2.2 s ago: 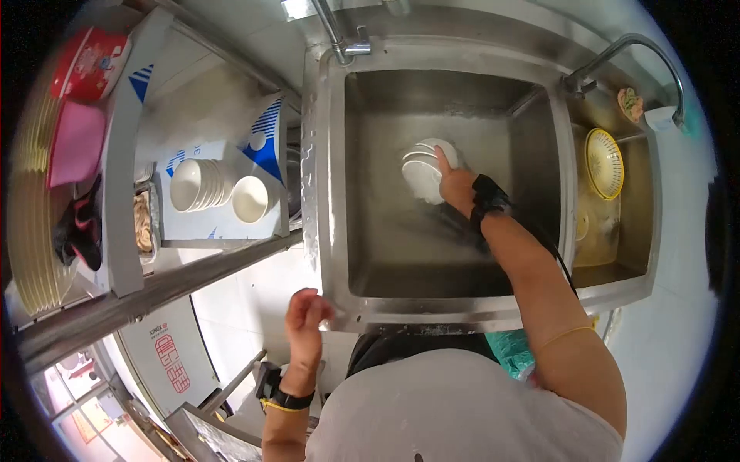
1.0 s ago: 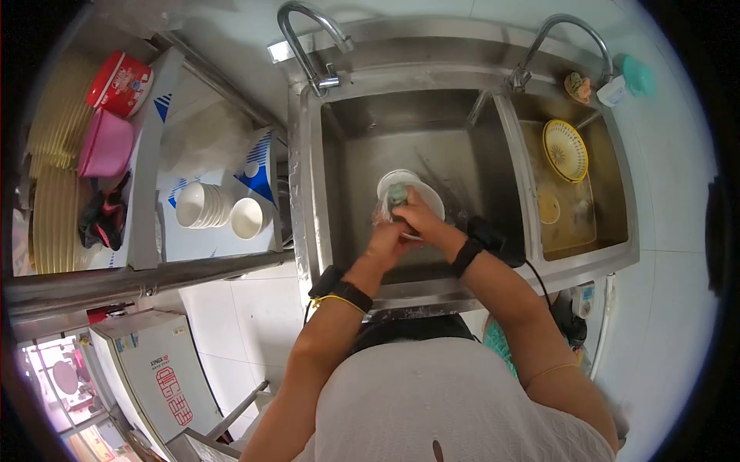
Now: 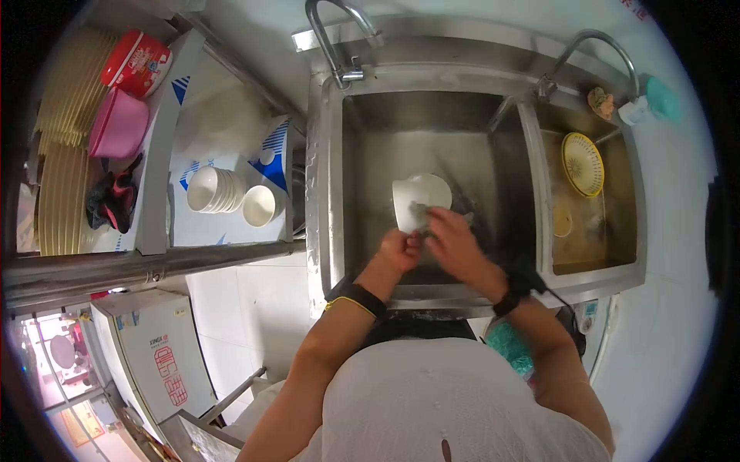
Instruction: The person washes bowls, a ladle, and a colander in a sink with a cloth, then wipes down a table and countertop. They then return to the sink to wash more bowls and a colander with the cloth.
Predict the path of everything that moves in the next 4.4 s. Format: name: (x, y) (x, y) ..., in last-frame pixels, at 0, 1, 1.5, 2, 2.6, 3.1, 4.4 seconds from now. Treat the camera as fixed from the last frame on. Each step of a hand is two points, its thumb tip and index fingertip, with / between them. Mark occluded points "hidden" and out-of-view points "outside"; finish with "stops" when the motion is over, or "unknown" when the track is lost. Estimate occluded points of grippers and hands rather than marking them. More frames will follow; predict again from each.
white bowl: (409, 206) (297, 290) (216, 253) (229, 233) stops
white bowl: (432, 192) (432, 192) (432, 192) (432, 192) (419, 186) (425, 207) (408, 190)
green patterned dishcloth: (421, 215) (420, 252) (427, 268) (441, 248) (418, 178) (435, 209) (434, 244)
left hand: (411, 231)/(415, 226) (295, 301)/(303, 283) (223, 267)/(225, 261) (240, 256)/(246, 253) (366, 280)/(371, 271) (396, 228)/(395, 222) (384, 202)/(377, 183)
right hand: (435, 237)/(428, 224) (423, 262)/(429, 250) (436, 280)/(435, 264) (437, 254)/(444, 242) (424, 177)/(425, 162) (427, 187)/(423, 184) (440, 240)/(436, 225)

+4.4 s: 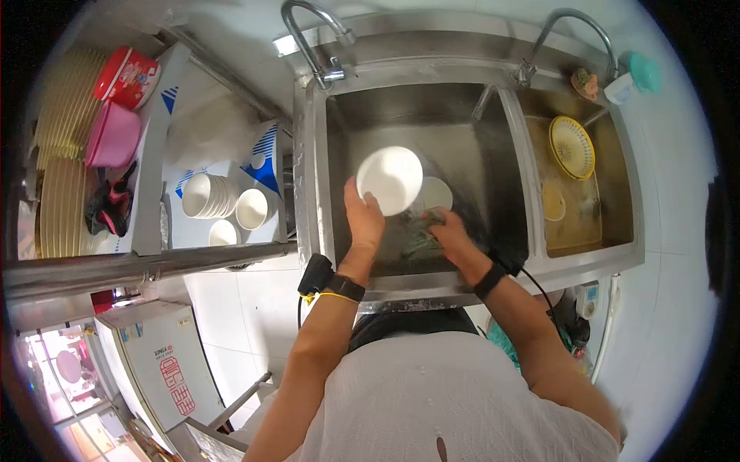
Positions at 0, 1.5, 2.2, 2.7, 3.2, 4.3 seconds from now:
white bowl: (390, 180) (221, 300) (218, 234) stops
white bowl: (434, 195) (434, 195) (434, 195) (424, 209) (428, 221) (399, 184)
green patterned dishcloth: (423, 234) (430, 255) (429, 244) (411, 196) (423, 210) (407, 197)
left hand: (368, 193)/(360, 176) (231, 317)/(232, 312) (221, 238)/(223, 240) (246, 311)/(243, 304) (378, 212)/(374, 203) (376, 196)/(366, 174)
right hand: (429, 230)/(424, 215) (431, 263)/(424, 248) (429, 249)/(434, 232) (414, 197)/(410, 178) (419, 195)/(416, 192) (413, 178)/(421, 164)

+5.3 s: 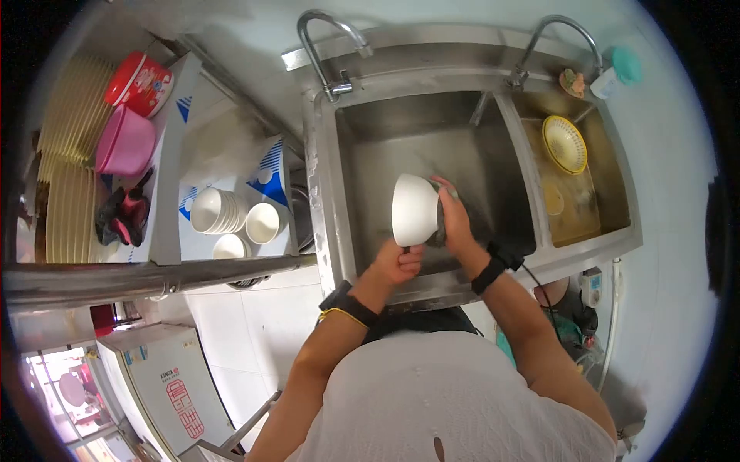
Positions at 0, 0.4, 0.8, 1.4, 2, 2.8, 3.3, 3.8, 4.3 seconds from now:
white bowl: (414, 210) (381, 218) (245, 305) (228, 247) stops
green patterned dishcloth: (441, 217) (421, 241) (464, 258) (465, 256) (447, 203) (427, 154) stops
left hand: (414, 233)/(417, 238) (373, 243)/(377, 248) (244, 320)/(244, 315) (222, 254)/(223, 254) (256, 317)/(252, 310) (323, 348)/(321, 342) (330, 356)/(329, 351) (317, 326)/(317, 322) (401, 283)/(403, 279)
right hand: (435, 191)/(423, 186) (434, 250)/(418, 234) (472, 264)/(463, 246) (470, 264)/(467, 245) (460, 202)/(461, 188) (444, 241)/(439, 207) (426, 245)/(428, 209) (442, 216)/(442, 206) (576, 207)/(578, 209)

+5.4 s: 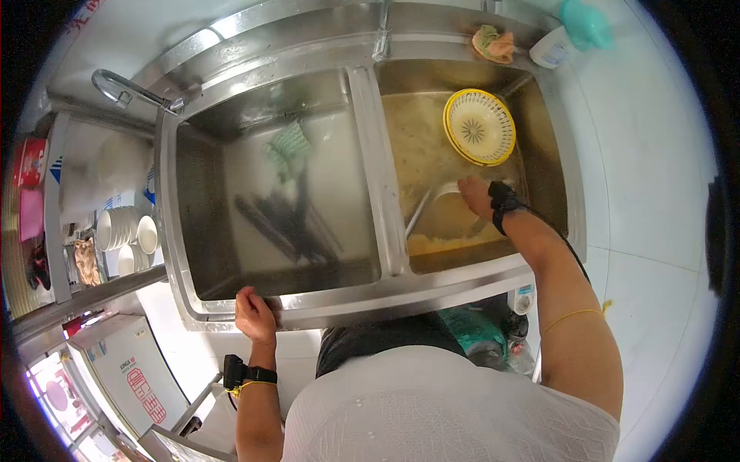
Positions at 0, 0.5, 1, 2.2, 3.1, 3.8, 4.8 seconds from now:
long metal ladle: (419, 211) (435, 208) (452, 204) (483, 275) (450, 225) (437, 153) (443, 184)
left hand: (250, 295)/(250, 290) (250, 295)/(250, 290) (252, 297)/(251, 291) (267, 291)/(264, 282) (430, 286)/(422, 280) (430, 258)/(430, 251) (428, 279)/(434, 272)
right hand: (475, 197)/(466, 183) (412, 203)/(411, 201) (442, 195)/(443, 199) (484, 258)/(485, 265) (474, 211)/(469, 203) (444, 211)/(441, 205) (490, 196)/(489, 188)

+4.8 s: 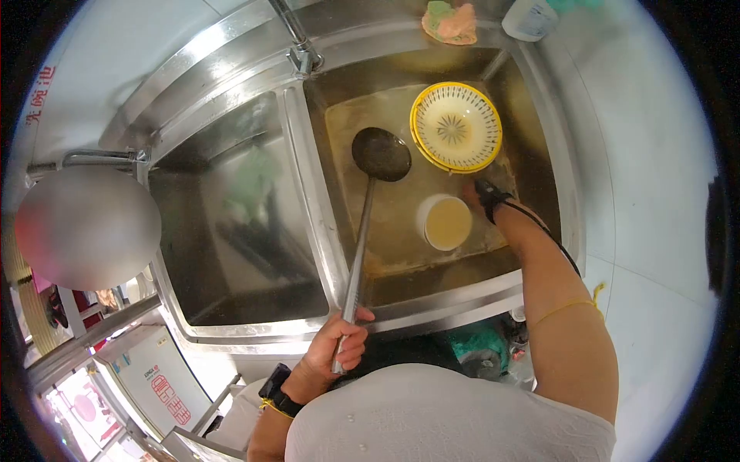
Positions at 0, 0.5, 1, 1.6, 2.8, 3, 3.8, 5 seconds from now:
long metal ladle: (364, 225) (371, 254) (366, 264) (372, 256) (370, 244) (369, 245) (355, 236) (347, 267)
steel wool scrubber: hidden (441, 183) (378, 183) (398, 173) (397, 161) (381, 186) (469, 194) (377, 209)
left hand: (356, 327)/(366, 317) (353, 338)/(356, 326) (365, 339)/(366, 329) (371, 341)/(369, 322) (369, 342)/(364, 325) (370, 342)/(365, 326) (333, 351)/(325, 335) (298, 359)/(291, 356)
right hand: (476, 199)/(476, 189) (455, 200)/(455, 187) (382, 197)/(377, 187) (408, 178)/(404, 172) (409, 182)/(399, 167) (385, 197)/(377, 176) (486, 209)/(476, 189) (402, 213)/(382, 197)

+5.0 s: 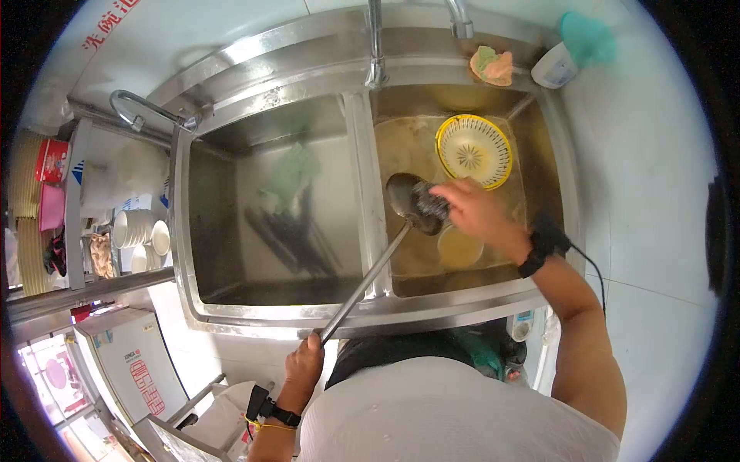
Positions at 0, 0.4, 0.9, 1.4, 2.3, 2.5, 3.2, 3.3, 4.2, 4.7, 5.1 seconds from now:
steel wool scrubber: (431, 202) (408, 183) (434, 212) (496, 203) (492, 211) (472, 207) (487, 177) (489, 175) (422, 65) stops
light green rag: (483, 60) (483, 60) (483, 60) (483, 60) (483, 60) (483, 60) (483, 60) (483, 60) (483, 60) (491, 53) (504, 72)
right hand: (451, 207)/(437, 193) (405, 171)/(403, 170) (450, 207)/(451, 188) (501, 189)/(490, 189) (496, 211)/(490, 203) (478, 216)/(470, 197) (500, 163)/(490, 156) (501, 161)/(491, 155) (457, 56)/(464, 47) (504, 32)/(509, 34) (525, 42)/(524, 39)

